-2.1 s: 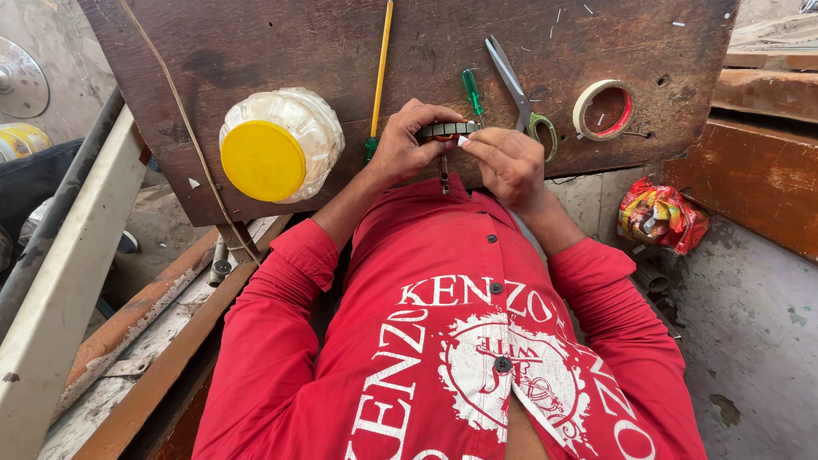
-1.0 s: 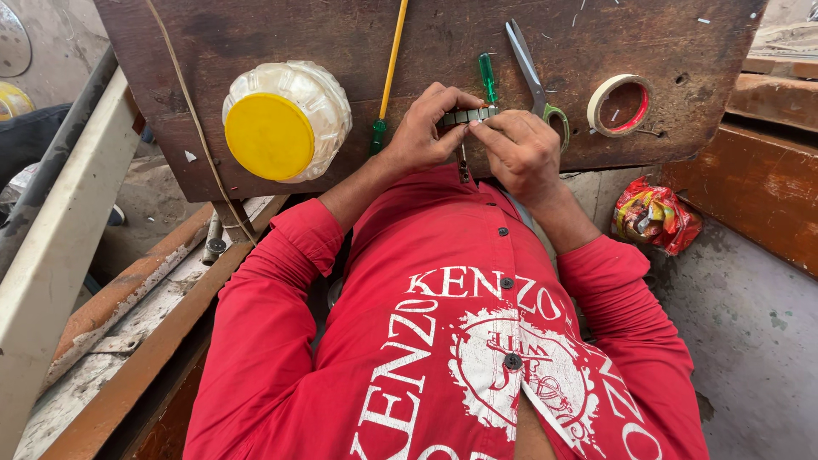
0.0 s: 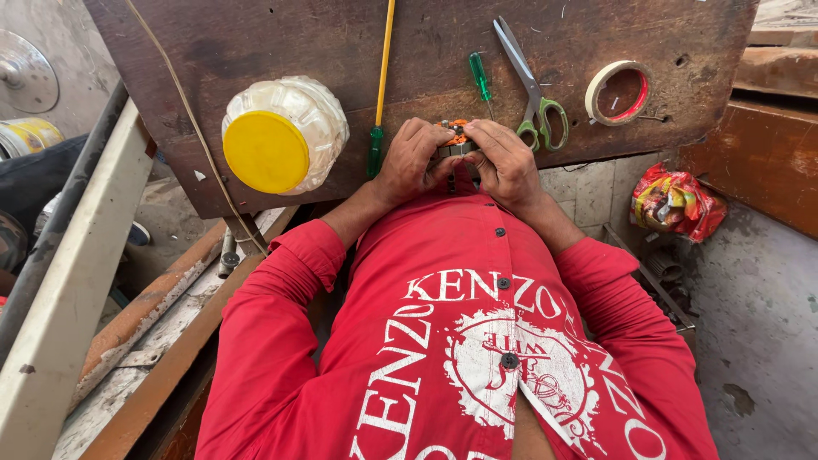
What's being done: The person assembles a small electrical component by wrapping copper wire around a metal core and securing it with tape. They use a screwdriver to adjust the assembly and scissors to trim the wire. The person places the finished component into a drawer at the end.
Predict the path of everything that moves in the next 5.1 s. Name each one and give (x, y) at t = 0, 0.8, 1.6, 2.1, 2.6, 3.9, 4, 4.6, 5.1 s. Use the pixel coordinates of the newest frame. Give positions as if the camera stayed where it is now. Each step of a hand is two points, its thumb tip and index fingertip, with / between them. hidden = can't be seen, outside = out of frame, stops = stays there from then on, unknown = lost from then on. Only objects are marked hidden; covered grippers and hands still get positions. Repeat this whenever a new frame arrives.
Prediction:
copper-wound metal stator with shaft: (456, 143) (458, 144) (462, 123) (459, 127) (467, 133) (449, 126) stops
small white insulating paper strip: hidden hidden (479, 111) (476, 114) hidden (456, 129) stops
left hand: (459, 160)/(452, 134) (461, 163)/(452, 122) (464, 133)/(466, 108) (472, 159)/(446, 105) (458, 152)/(457, 123) (460, 137)/(457, 110) (460, 137)/(456, 110) (457, 133)/(455, 117) (460, 132)/(456, 118)
right hand: (469, 154)/(468, 127) (476, 152)/(472, 124) (477, 132)/(480, 120) (484, 123)/(488, 120) (501, 117)/(507, 111) (470, 135)/(460, 129) (473, 133)/(462, 127) (465, 137)/(456, 129) (463, 137)/(452, 127)

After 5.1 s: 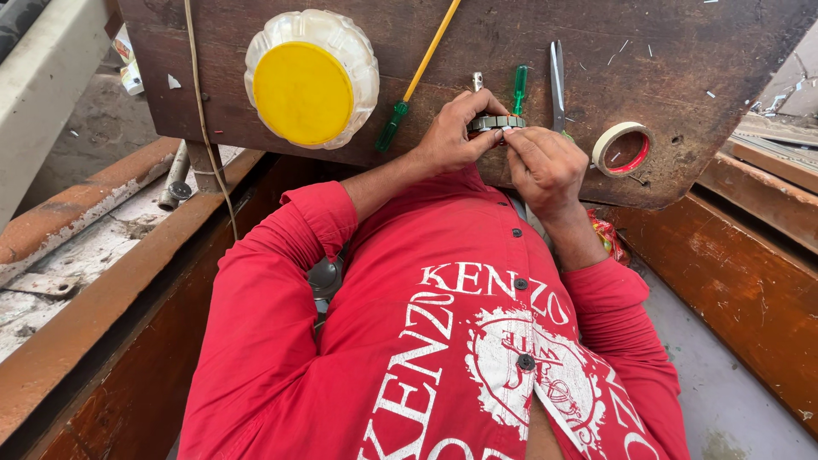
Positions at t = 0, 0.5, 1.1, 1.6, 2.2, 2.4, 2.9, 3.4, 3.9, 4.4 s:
copper-wound metal stator with shaft: (496, 124) (496, 124) (493, 124) (493, 120) (490, 119) (490, 121) (488, 121) (494, 128) (489, 129) (494, 156)
left hand: (501, 134)/(501, 119) (502, 134)/(500, 119) (500, 135)/(499, 117) (494, 136)/(500, 110) (492, 135)/(502, 110) (491, 135)/(501, 109) (489, 134)/(502, 110) (496, 134)/(499, 116) (496, 137)/(497, 121) (494, 172)/(498, 144)
right hand: (511, 142)/(508, 130) (509, 140)/(508, 129) (508, 140)/(504, 127) (504, 144)/(499, 127) (513, 137)/(501, 124) (508, 141)/(499, 125) (513, 139)/(503, 126) (507, 142)/(513, 131) (508, 136)/(514, 126) (500, 164)/(512, 139)

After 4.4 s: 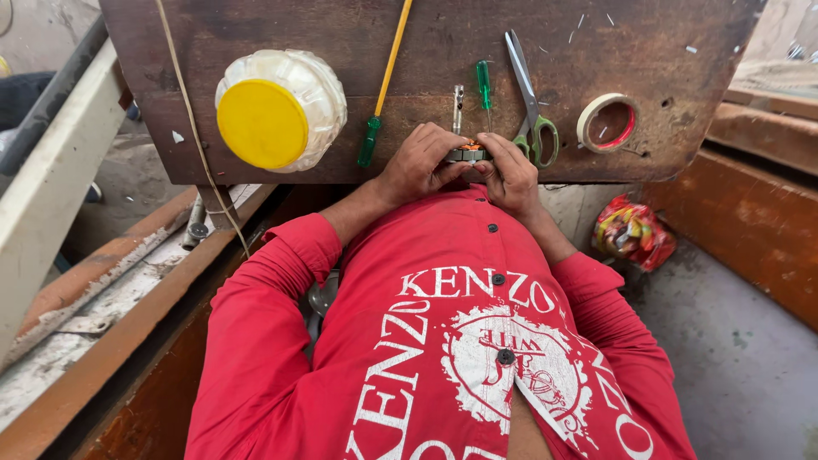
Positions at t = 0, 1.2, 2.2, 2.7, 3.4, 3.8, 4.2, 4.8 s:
copper-wound metal stator with shaft: (467, 153) (440, 118) (414, 152) (440, 131) (443, 135) (444, 136) (448, 134) (443, 141)
green-handled scissors: (530, 105) (530, 105) (483, 131) (501, 142) (479, 154) (479, 158) (489, 159) (489, 180)
left hand: (467, 169)/(465, 141) (439, 121)/(446, 89) (423, 123)/(427, 107) (456, 90)/(458, 75) (462, 95)/(466, 83) (463, 95)/(468, 83) (463, 96)/(468, 84) (462, 104)/(467, 95)
right hand: (476, 160)/(484, 134) (459, 130)/(464, 124) (463, 157)/(473, 128) (477, 169)/(504, 110) (455, 181)/(486, 113) (453, 185)/(488, 114) (465, 177)/(498, 114) (449, 184)/(485, 108)

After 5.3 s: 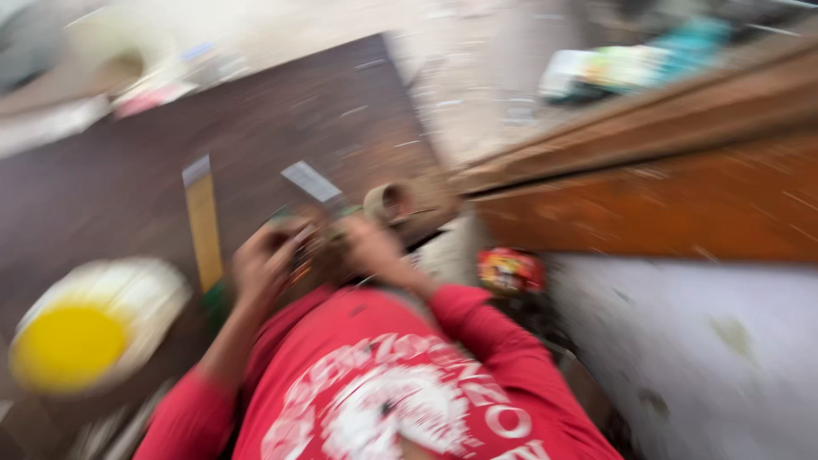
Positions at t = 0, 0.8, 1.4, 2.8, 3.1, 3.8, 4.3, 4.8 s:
copper-wound metal stator with shaft: (298, 256) (288, 278) (282, 278) (290, 277) (290, 273) (292, 273) (311, 242) (313, 247)
left hand: (303, 235)/(304, 227) (292, 264)/(289, 256) (288, 267)/(287, 260) (292, 261)/(288, 253) (291, 261)/(287, 251) (295, 258)/(291, 250) (316, 249)/(303, 230) (323, 254)/(314, 234)
right hand: (344, 245)/(341, 235) (301, 256)/(296, 253) (298, 260)/(291, 257) (303, 256)/(292, 246) (303, 254)/(293, 245) (305, 257)/(290, 246) (343, 238)/(341, 232) (331, 247)/(324, 243)

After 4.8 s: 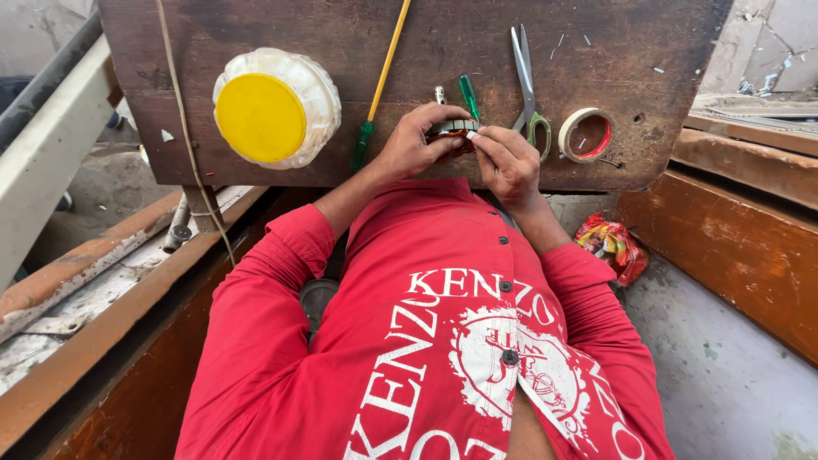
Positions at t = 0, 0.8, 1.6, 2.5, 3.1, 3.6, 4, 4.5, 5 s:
left hand: (458, 143)/(465, 116) (464, 139)/(466, 120) (466, 139)/(467, 122) (470, 137)/(470, 119) (475, 140)/(473, 117) (469, 139)/(476, 115) (475, 141)/(478, 116) (468, 143)/(478, 116) (473, 151)/(476, 121)
right hand: (477, 143)/(476, 135) (477, 140)/(478, 133) (480, 139)/(478, 133) (481, 138)/(478, 130) (482, 137)/(478, 123) (483, 144)/(470, 127) (483, 143)/(476, 128) (489, 146)/(477, 133) (485, 140)/(496, 120)

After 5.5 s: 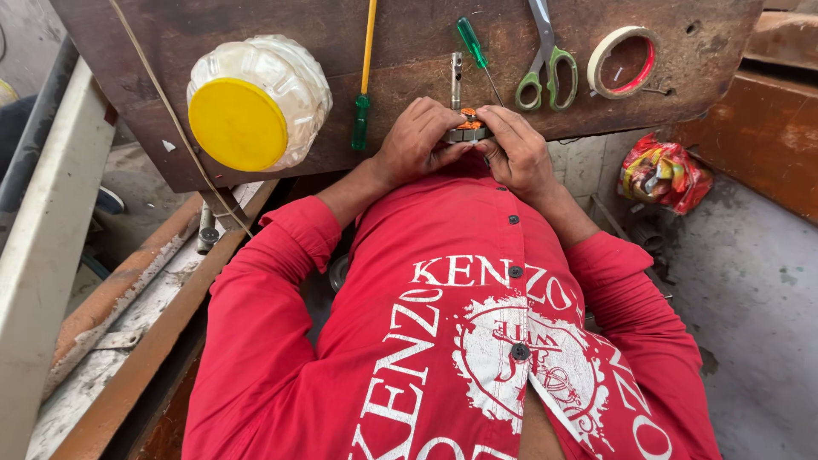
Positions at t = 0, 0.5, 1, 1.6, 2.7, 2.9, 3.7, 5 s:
copper-wound metal stator with shaft: (467, 129) (471, 131) (476, 126) (467, 120) (471, 89) stops
small green screwdriver: (477, 51) (477, 51) (477, 51) (477, 51) (568, 51) (554, 58) (551, 58) (535, 141)
left hand: (470, 146)/(464, 119) (473, 144)/(467, 121) (475, 142)/(483, 117) (465, 145)/(476, 108) (474, 103)/(474, 71) stops
right hand: (476, 140)/(483, 108) (479, 139)/(486, 112) (483, 136)/(489, 110) (478, 129)/(480, 103) (498, 79)/(519, 62) (490, 80)/(509, 68) (487, 77)/(505, 69) (485, 100)/(497, 95)

